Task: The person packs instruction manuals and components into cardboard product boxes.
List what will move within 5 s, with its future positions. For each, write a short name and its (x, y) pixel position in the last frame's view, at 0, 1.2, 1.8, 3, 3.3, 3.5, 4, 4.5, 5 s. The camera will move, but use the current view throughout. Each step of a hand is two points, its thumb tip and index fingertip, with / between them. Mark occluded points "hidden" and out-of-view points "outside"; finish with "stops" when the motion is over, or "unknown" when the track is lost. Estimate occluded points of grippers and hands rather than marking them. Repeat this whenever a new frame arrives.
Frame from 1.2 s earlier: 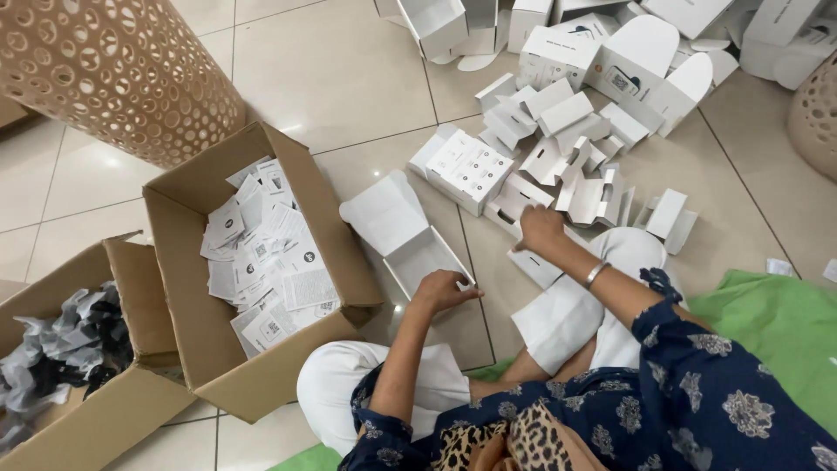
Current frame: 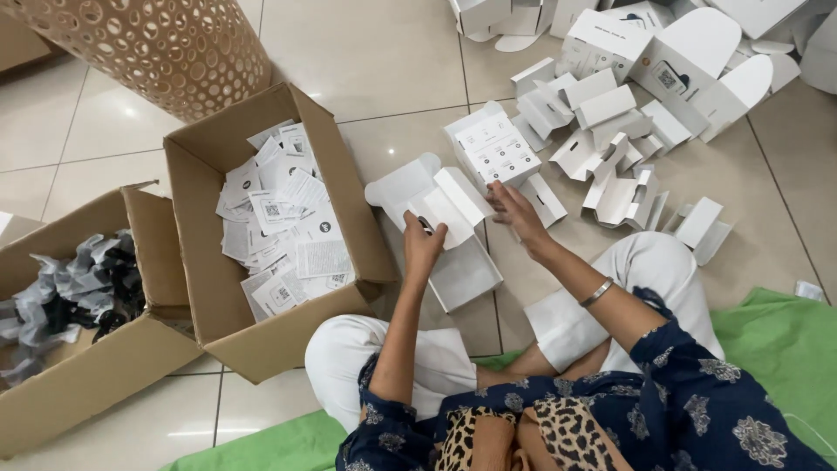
folded white cardboard insert: (447, 209) (539, 234) stops
white printed text leaflet: hidden hidden hidden (257, 217) (259, 219) (247, 223) (278, 212) (213, 230) hidden
left hand: (446, 224)/(422, 217) (294, 218)/(286, 211) (325, 260)/(298, 236) (244, 222)/(260, 215) (250, 219)/(265, 214) (239, 226)/(254, 221) (262, 221)/(269, 215) (218, 246)/(219, 238) (305, 270)/(262, 258)
right hand: (495, 188)/(486, 189) (365, 222)/(350, 212) (316, 232)/(297, 198) (279, 227)/(297, 199) (294, 222)/(301, 209) (297, 223)/(305, 215) (302, 210)/(305, 207) stops

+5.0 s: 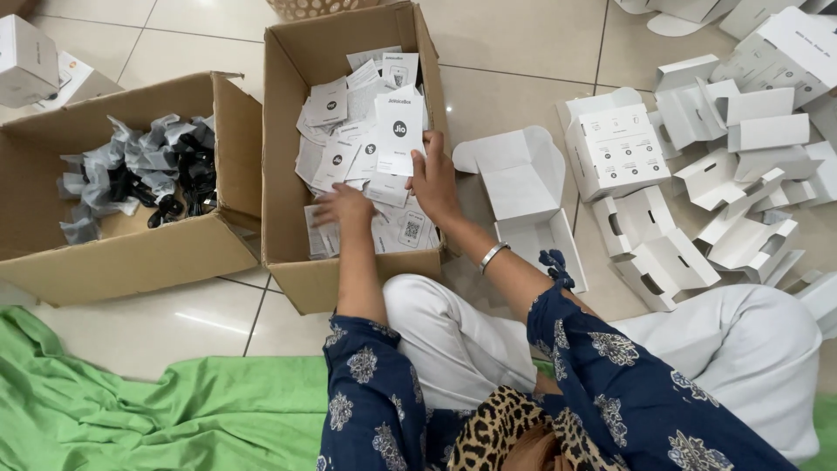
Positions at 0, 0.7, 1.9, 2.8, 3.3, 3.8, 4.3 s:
bunch of Jio instruction manuals: (398, 132) (393, 134) (392, 132) (506, 162) (575, 211) (538, 271) (528, 263)
small white packet: hidden hidden hidden (430, 159) (499, 189) (535, 242) hidden
left hand: (377, 208)/(336, 182) (420, 244)/(396, 201) (379, 232)/(370, 229) (416, 145)/(410, 148) (502, 187)/(489, 173) (549, 245)/(541, 232) (534, 248)/(546, 224)
right hand: (412, 150)/(419, 140) (412, 152)/(420, 139) (409, 150)/(416, 138) (519, 181)/(524, 177) (596, 236)/(602, 229) (564, 277)/(590, 245) (617, 252)/(629, 236)

